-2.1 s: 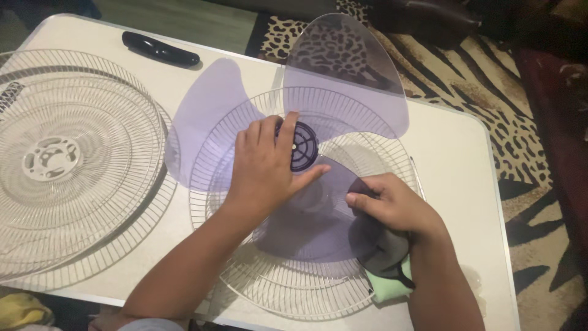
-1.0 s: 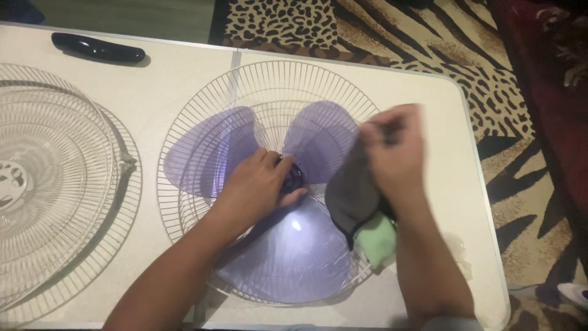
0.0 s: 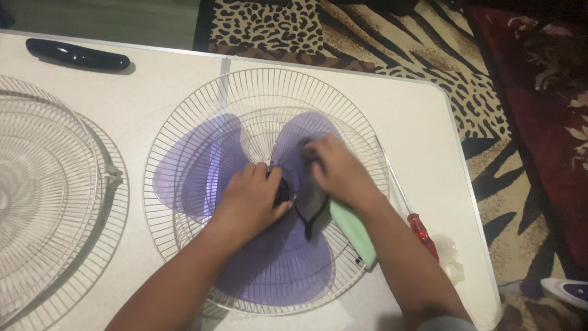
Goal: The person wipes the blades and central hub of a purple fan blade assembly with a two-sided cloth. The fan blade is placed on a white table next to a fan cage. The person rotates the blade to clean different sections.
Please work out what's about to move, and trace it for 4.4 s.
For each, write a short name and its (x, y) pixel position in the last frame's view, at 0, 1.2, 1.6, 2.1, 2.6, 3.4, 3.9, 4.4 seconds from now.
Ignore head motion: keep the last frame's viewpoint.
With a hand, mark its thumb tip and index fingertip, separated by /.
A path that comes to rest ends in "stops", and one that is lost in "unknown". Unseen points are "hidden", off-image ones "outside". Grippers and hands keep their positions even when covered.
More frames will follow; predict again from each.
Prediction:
gray and green two-sided cloth: (331, 200) (337, 204) (330, 224) (329, 229) (336, 228) (327, 225) (336, 205) (328, 216)
left hand: (288, 207)/(277, 178) (290, 208)/(263, 149) (285, 213)/(261, 150) (282, 216)/(266, 154) (282, 214)/(265, 153) (281, 215)/(265, 155) (283, 217)/(269, 161) (283, 216)/(272, 162)
right hand: (314, 166)/(309, 148) (324, 159)/(332, 141) (305, 194)/(300, 175) (302, 208)/(294, 189) (316, 191)/(311, 173) (302, 202)/(292, 187) (326, 158)/(334, 141) (309, 177)/(305, 162)

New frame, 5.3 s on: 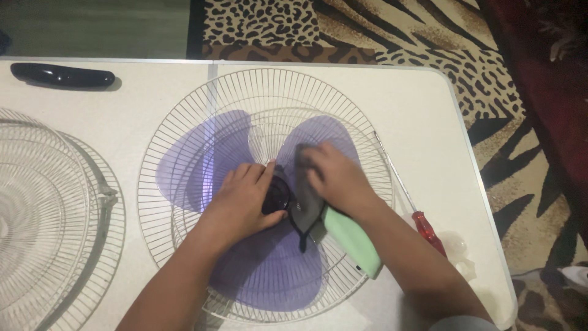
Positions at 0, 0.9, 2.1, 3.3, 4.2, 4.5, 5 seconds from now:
purple three-blade fan propeller: (273, 195) (272, 195) (264, 189) (259, 181) (255, 186) stops
gray and green two-sided cloth: (328, 211) (332, 198) (329, 225) (323, 209) (317, 202) (308, 222) (330, 194)
left hand: (282, 217)/(271, 160) (282, 218)/(271, 165) (287, 207)/(258, 175) (270, 204)/(268, 161) (270, 204)/(258, 161) stops
right hand: (310, 174)/(306, 156) (328, 158)/(333, 131) (315, 183)/(302, 171) (324, 171)/(314, 152) (313, 162)/(303, 141) (286, 202)/(273, 178) (320, 170)/(307, 142)

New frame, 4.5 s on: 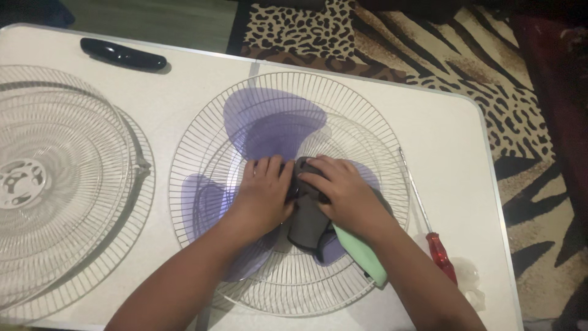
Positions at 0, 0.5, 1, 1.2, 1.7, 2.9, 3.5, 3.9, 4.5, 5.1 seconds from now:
gray and green two-sided cloth: (331, 223) (355, 200) (346, 216) (343, 211) (343, 209) (343, 214) (346, 204) (344, 214) (344, 218) (348, 212)
left hand: (293, 202)/(290, 161) (296, 203)/(291, 161) (294, 203)/(294, 162) (295, 204)/(293, 163) (295, 205)/(294, 162) (295, 205)/(296, 162) (296, 206)/(297, 164) (296, 207)/(297, 164) (297, 207)/(297, 165) (314, 206)/(311, 170)
right hand: (312, 201)/(303, 176) (347, 175)/(339, 147) (331, 198)/(312, 165) (331, 185)/(327, 155) (332, 184)/(327, 158) (331, 193)/(322, 162) (334, 174)/(336, 158) (332, 194)/(318, 166) (324, 196)/(317, 164) (333, 184)/(333, 157)

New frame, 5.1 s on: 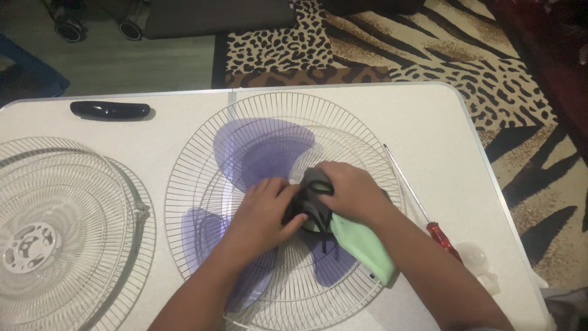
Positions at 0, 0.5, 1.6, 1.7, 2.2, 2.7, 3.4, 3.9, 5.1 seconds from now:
purple three-blade fan propeller: (281, 202) (281, 204) (283, 206) (283, 206) (285, 205) (280, 203) (281, 204) (277, 189) (282, 188)
gray and green two-sided cloth: (340, 221) (336, 229) (336, 235) (336, 234) (344, 220) (334, 227) (341, 217) (342, 210) (340, 218)
left hand: (303, 220)/(296, 186) (294, 207)/(290, 192) (301, 226)/(285, 189) (303, 224)/(286, 189) (296, 227)/(287, 188) (294, 227)/(284, 185) (293, 226)/(284, 182) (288, 208)/(280, 169) (290, 208)/(291, 169)
right hand: (322, 195)/(317, 170) (322, 202)/(305, 181) (326, 217)/(302, 188) (324, 213)/(306, 186) (327, 189)/(335, 178) (320, 209)/(302, 182) (325, 186)/(336, 178) (329, 177)/(340, 173) (321, 185)/(329, 178)

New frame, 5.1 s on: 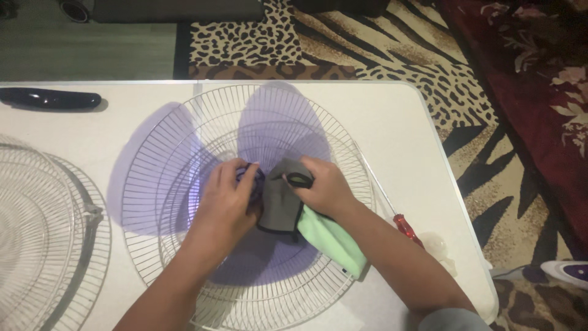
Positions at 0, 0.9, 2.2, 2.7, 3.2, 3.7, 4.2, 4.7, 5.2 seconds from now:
purple three-blade fan propeller: (246, 184) (248, 199) (250, 204) stops
gray and green two-sided cloth: (305, 213) (311, 218) (312, 212) (312, 208) (307, 226) (308, 217) (311, 200) (308, 217) (310, 220)
left hand: (255, 205)/(255, 164) (256, 223)/(257, 183) (271, 217)/(251, 173) (271, 220)/(255, 174) (269, 217)/(250, 183) (269, 210)/(248, 186) (272, 218)/(251, 184) (271, 219)/(244, 177) (271, 224)/(246, 178)
right hand: (286, 180)/(294, 174) (292, 207)/(273, 173) (303, 187)/(290, 161) (306, 184)/(291, 159) (277, 204)/(262, 184) (280, 196)/(267, 174) (293, 171)/(286, 149) (283, 204)/(260, 183) (279, 208)/(261, 184)

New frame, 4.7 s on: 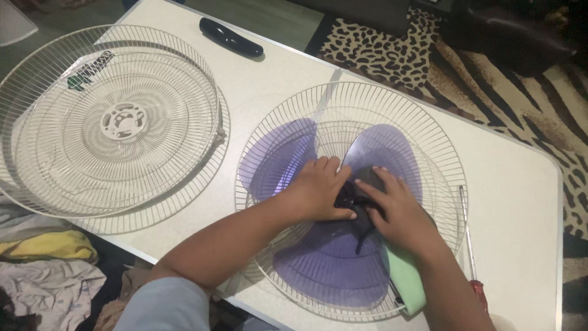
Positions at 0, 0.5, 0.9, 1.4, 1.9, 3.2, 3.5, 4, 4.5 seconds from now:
left hand: (351, 218)/(345, 170) (349, 222)/(347, 172) (343, 221)/(342, 176) (342, 218)/(347, 177) (339, 218)/(350, 181) (343, 216)/(349, 177) (342, 217)/(347, 179) stops
right hand: (369, 211)/(358, 181) (363, 212)/(358, 183) (391, 195)/(396, 163) (391, 194)/(393, 159) (395, 195)/(404, 160) (391, 195)/(404, 162) (361, 217)/(355, 182) (375, 206)/(375, 172) (379, 197)/(391, 163)

